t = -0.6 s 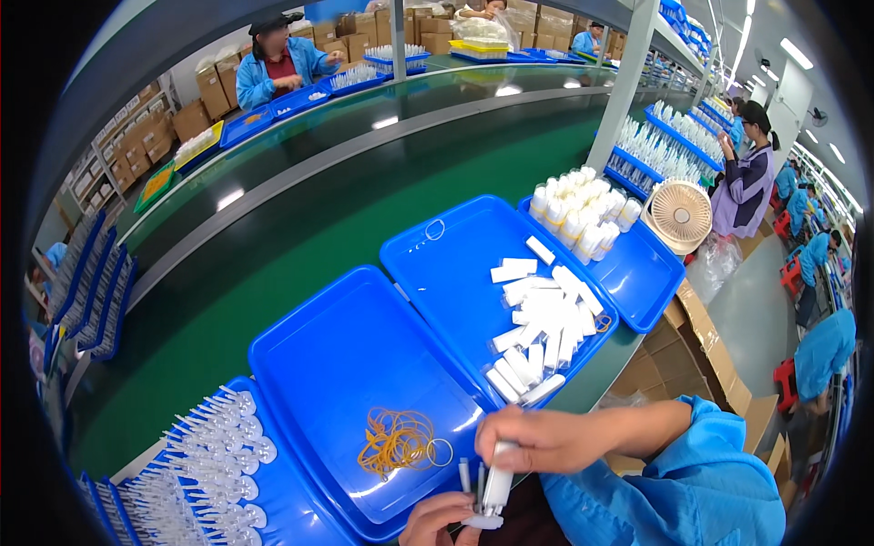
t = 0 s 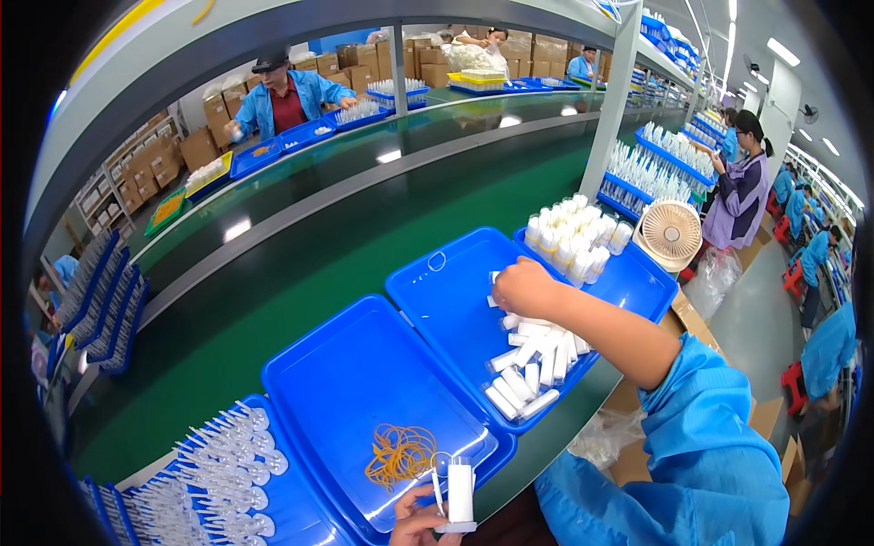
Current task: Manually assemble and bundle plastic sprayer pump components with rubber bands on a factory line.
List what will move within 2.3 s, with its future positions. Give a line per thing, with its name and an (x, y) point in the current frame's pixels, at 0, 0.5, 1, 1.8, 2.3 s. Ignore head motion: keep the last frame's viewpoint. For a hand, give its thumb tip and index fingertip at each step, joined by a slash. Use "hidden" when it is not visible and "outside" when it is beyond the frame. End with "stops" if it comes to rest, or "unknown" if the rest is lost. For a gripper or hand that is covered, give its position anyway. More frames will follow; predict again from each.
clear plastic pump base with white prongs: (455, 526) (436, 523) (460, 523) (481, 531) (461, 521)
white plastic sleeve: (460, 493) (442, 487) (472, 489) (495, 499) (474, 485)
white plastic sleeve: (497, 278) (478, 330) (432, 441) (461, 462) (447, 484)
left hand: (458, 532)/(441, 520) (435, 526)/(428, 516) (461, 524)/(464, 523) (479, 530)/(478, 528) (465, 520)/(445, 516)
right hand: (508, 309)/(501, 300) (466, 308)/(454, 291) (431, 438)/(409, 423) (462, 473)/(469, 456) (456, 409)/(440, 383)

